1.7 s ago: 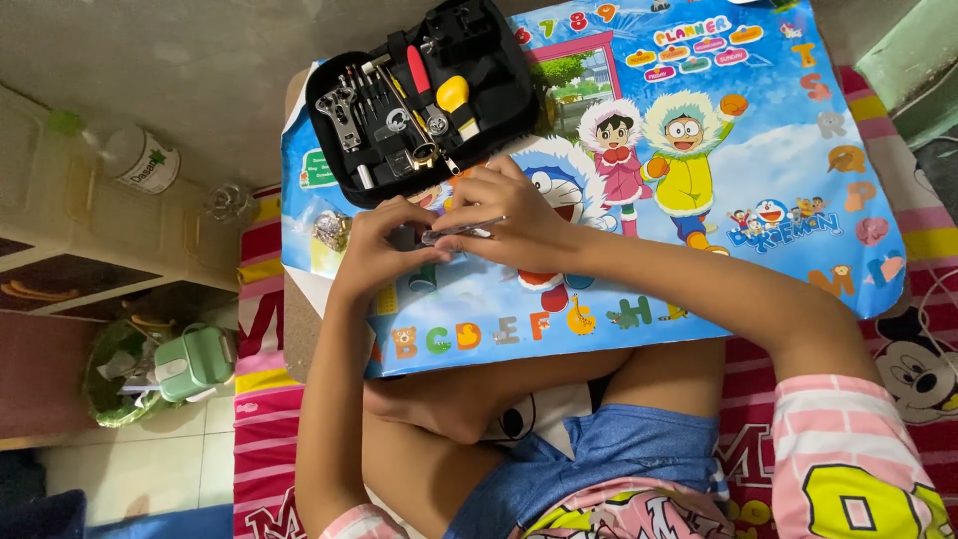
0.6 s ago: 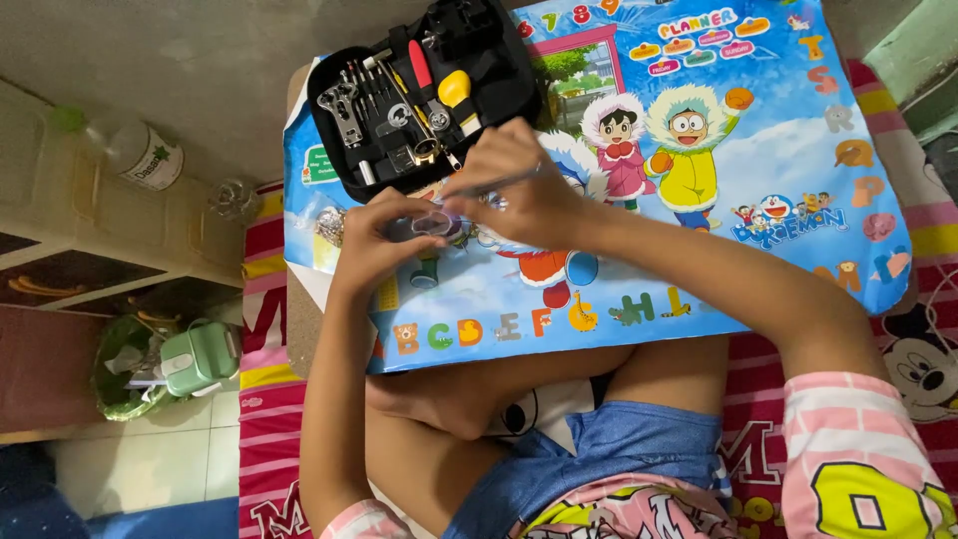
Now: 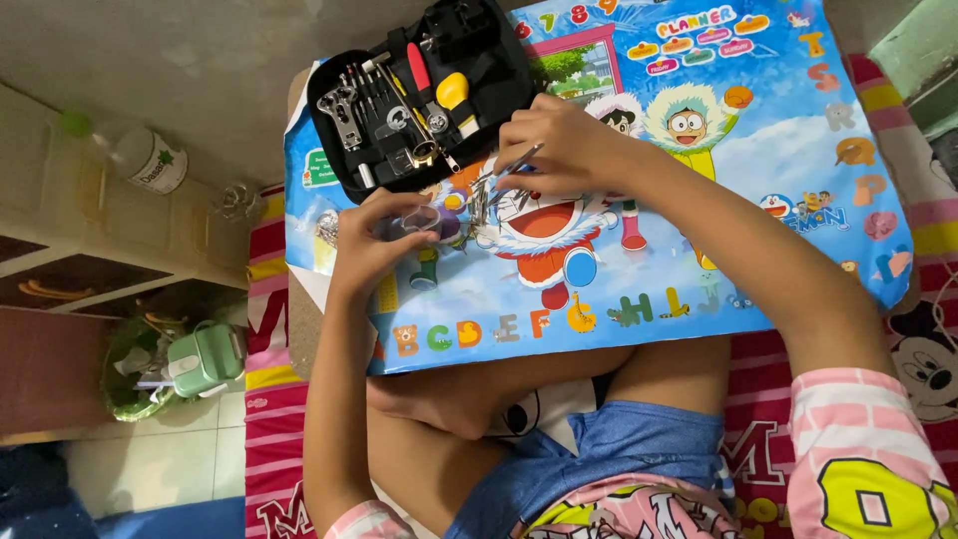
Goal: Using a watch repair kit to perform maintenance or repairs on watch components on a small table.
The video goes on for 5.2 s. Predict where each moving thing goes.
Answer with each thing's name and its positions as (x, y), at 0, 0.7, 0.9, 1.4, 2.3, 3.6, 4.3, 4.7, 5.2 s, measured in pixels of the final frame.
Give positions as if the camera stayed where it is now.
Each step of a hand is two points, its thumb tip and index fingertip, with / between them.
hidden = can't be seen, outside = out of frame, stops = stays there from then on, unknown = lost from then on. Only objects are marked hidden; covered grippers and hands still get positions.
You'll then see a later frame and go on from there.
metal tweezers: (513, 165) (525, 149) (525, 150) (521, 139) (495, 171) (521, 139) (519, 141) (523, 133) (503, 146)
left hand: (437, 234)/(427, 200) (441, 237)/(429, 201) (441, 237)/(429, 201) (442, 236)/(432, 201) (456, 249)/(446, 213) (448, 244)/(444, 215) (449, 243)/(445, 215) (449, 243)/(445, 216) (455, 248)/(447, 215)
right hand: (499, 188)/(505, 172) (497, 181)/(504, 178) (495, 181)/(502, 175) (494, 169)/(509, 174) (451, 205)/(454, 208) (505, 156)/(499, 159) (498, 164)/(493, 163) (499, 159)/(504, 164) (461, 185)/(481, 191)

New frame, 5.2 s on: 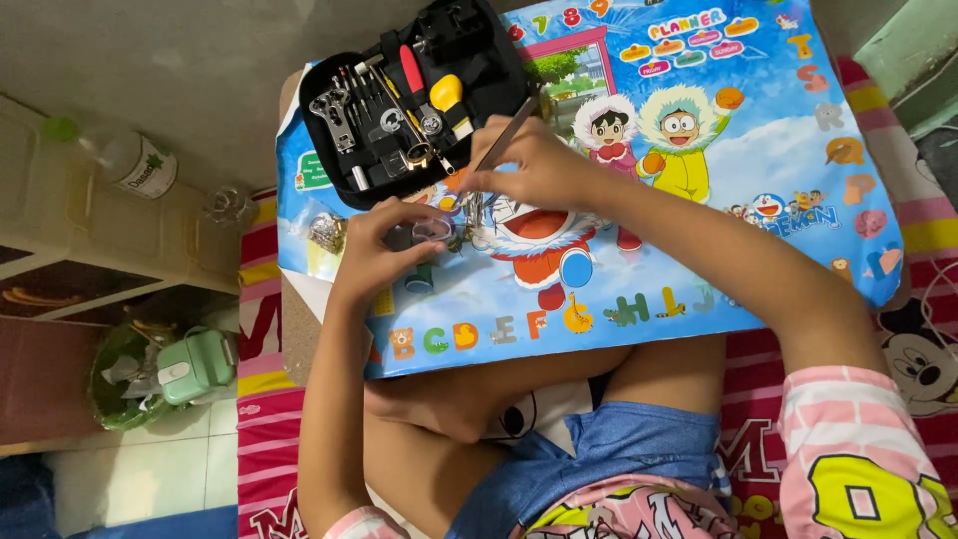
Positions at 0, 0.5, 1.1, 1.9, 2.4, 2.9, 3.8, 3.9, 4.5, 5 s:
metal tweezers: (498, 147) (507, 130) (509, 151) (497, 143) (503, 143) (512, 145) (408, 249) (370, 261) (357, 278) (357, 283)
small clear plastic bag: (428, 231) (427, 229) (427, 228) (426, 230) (423, 227) (423, 227) (312, 185) (295, 184) (287, 184) (287, 185)
left hand: (451, 249)/(443, 217) (449, 247)/(442, 218) (445, 245)/(440, 216) (447, 246)/(442, 218) (447, 244)/(440, 215) (440, 241)/(436, 214) (329, 181)/(310, 169) (305, 173)/(291, 164) stops
right hand: (457, 185)/(476, 191) (462, 174)/(476, 182) (489, 173)/(518, 162) (452, 181)/(474, 185) (455, 180)/(472, 182) (498, 182)/(516, 174) (386, 276)/(395, 261) (351, 277)/(367, 267) (336, 292)/(356, 286) (343, 290)/(364, 290)

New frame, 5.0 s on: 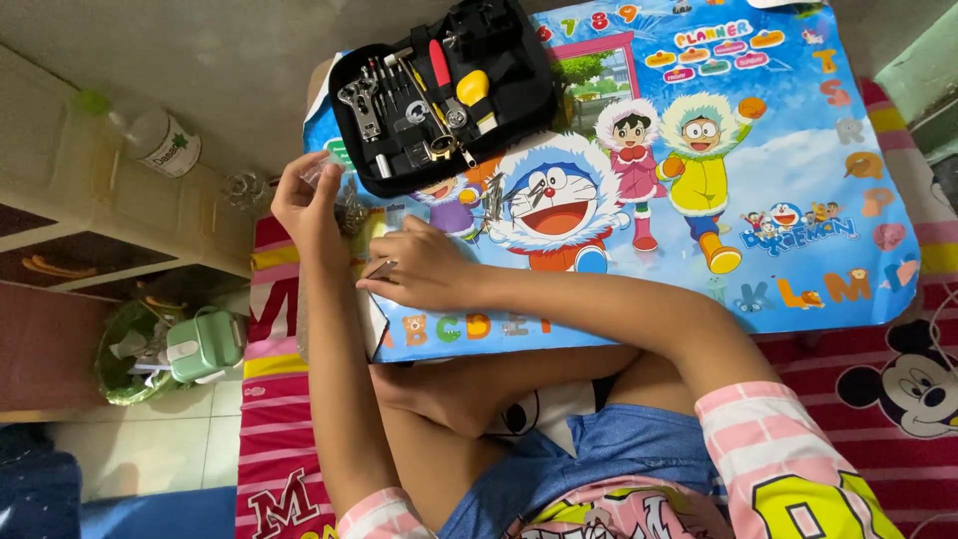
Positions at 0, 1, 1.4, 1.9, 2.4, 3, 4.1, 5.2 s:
metal tweezers: (379, 271) (598, 190) (590, 195) (563, 219) (555, 218) (554, 217) (570, 196) (564, 206)
small clear plastic bag: (319, 171) (414, 218) (462, 237) (472, 244) stops
left hand: (340, 157)/(328, 151) (442, 224)/(428, 197) (481, 252)/(477, 223) (483, 265)/(487, 225) (484, 261)/(490, 220) (484, 263)/(488, 230) stops
right hand: (365, 277)/(385, 279) (537, 193)/(550, 207) (534, 199)/(540, 220) (512, 229)/(508, 238) (509, 228)/(508, 234) (512, 224)/(510, 228) (522, 202)/(528, 219) (518, 211)/(521, 224)

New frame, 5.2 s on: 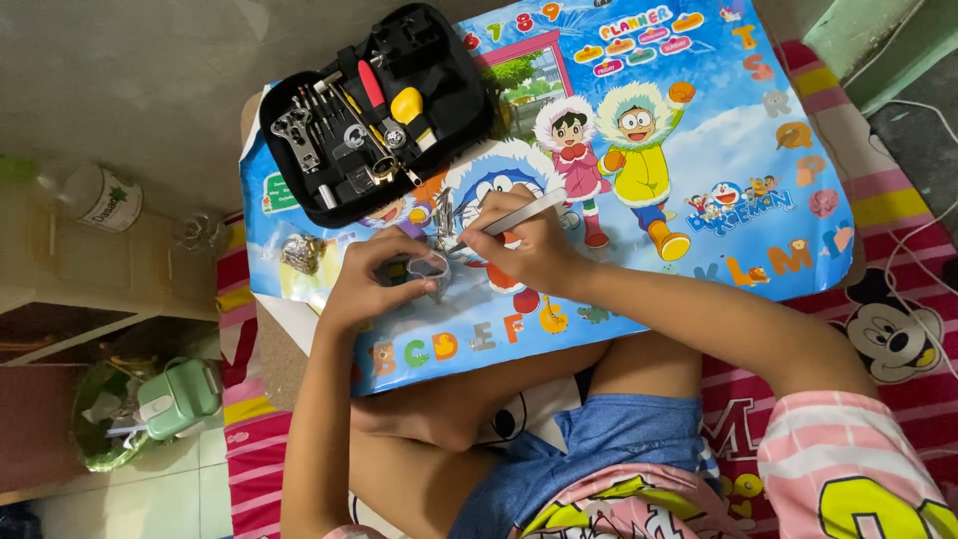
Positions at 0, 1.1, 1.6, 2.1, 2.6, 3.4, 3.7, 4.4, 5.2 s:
metal tweezers: (509, 220) (511, 223) (512, 227) (517, 185) (525, 174) (512, 159) (508, 155) (506, 142) (487, 186)
right hand: (463, 232)/(469, 244) (464, 235)/(470, 244) (463, 241)/(469, 249) (488, 215)/(494, 209) (505, 205)/(492, 199) (488, 190)/(490, 192) (482, 190)/(485, 190) (477, 176)/(491, 187) (448, 213)/(465, 241)

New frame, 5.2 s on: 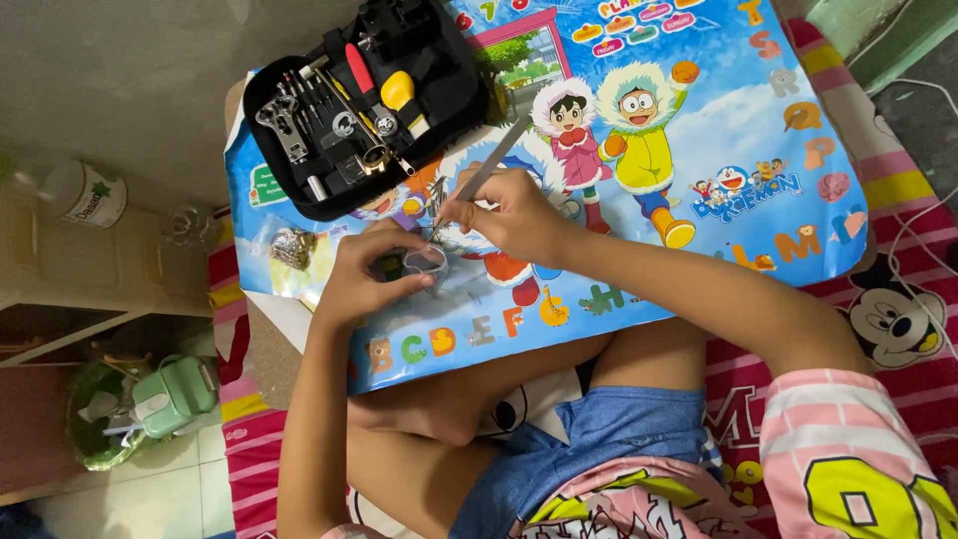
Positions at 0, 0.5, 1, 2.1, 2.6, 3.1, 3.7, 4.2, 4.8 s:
metal tweezers: (482, 174) (478, 179) (461, 266) (452, 301) (507, 191) (482, 231) (497, 163) (486, 185) (507, 199)
right hand: (442, 203)/(460, 232) (446, 216)/(460, 237) (442, 284)/(493, 286) (443, 302)/(480, 300) (467, 222)/(481, 254) (445, 247)/(441, 250) (473, 179)/(499, 194) (468, 206)/(498, 213) (457, 222)/(468, 231)

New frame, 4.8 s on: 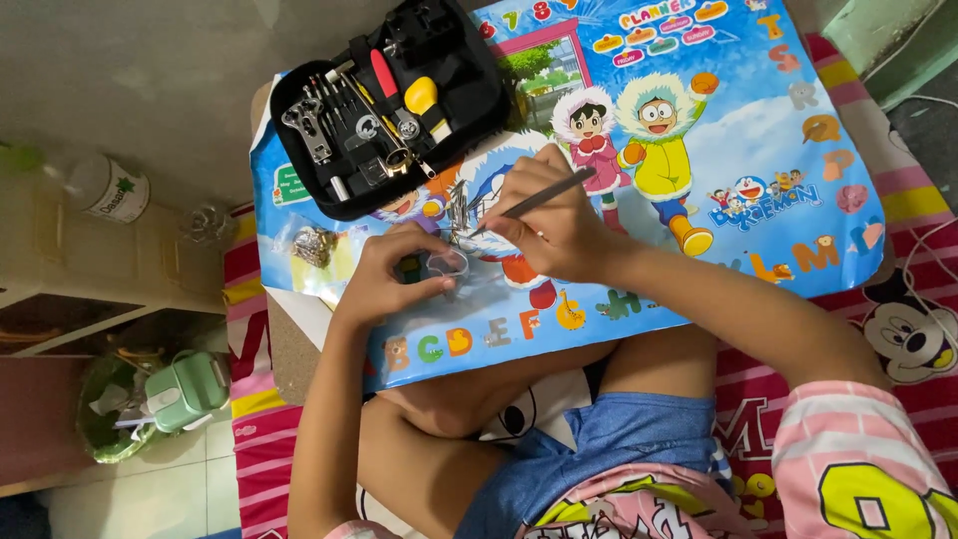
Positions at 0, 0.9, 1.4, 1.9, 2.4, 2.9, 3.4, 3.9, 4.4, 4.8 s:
metal tweezers: (533, 201) (535, 171) (517, 163) (514, 169) (508, 146) (474, 3) (471, 2) hidden hidden hidden
small clear plastic bag: (445, 265) (443, 264) (444, 263) (459, 264) (474, 277) stops
black watch repair tool case: (391, 105) (391, 105) (391, 105) (391, 105) (391, 105) (395, 106) (383, 97) (282, 70) (235, 64) (427, 119)
left hand: (454, 283)/(454, 255) (452, 283)/(453, 254) (453, 281)/(453, 253) (463, 283)/(461, 251) (439, 254)/(443, 235) (294, 149)/(274, 155) (287, 134)/(266, 168) (101, 54)/(78, 97) unknown
right hand: (483, 222)/(492, 232) (490, 184)/(504, 194) (494, 176)/(513, 187) (493, 179)/(514, 188) (519, 149)/(527, 158) (457, 62)/(490, 62) (446, 45)/(471, 34) (445, 16)/(475, 12) (484, 17)/(537, 16) (562, 29)/(629, 27)

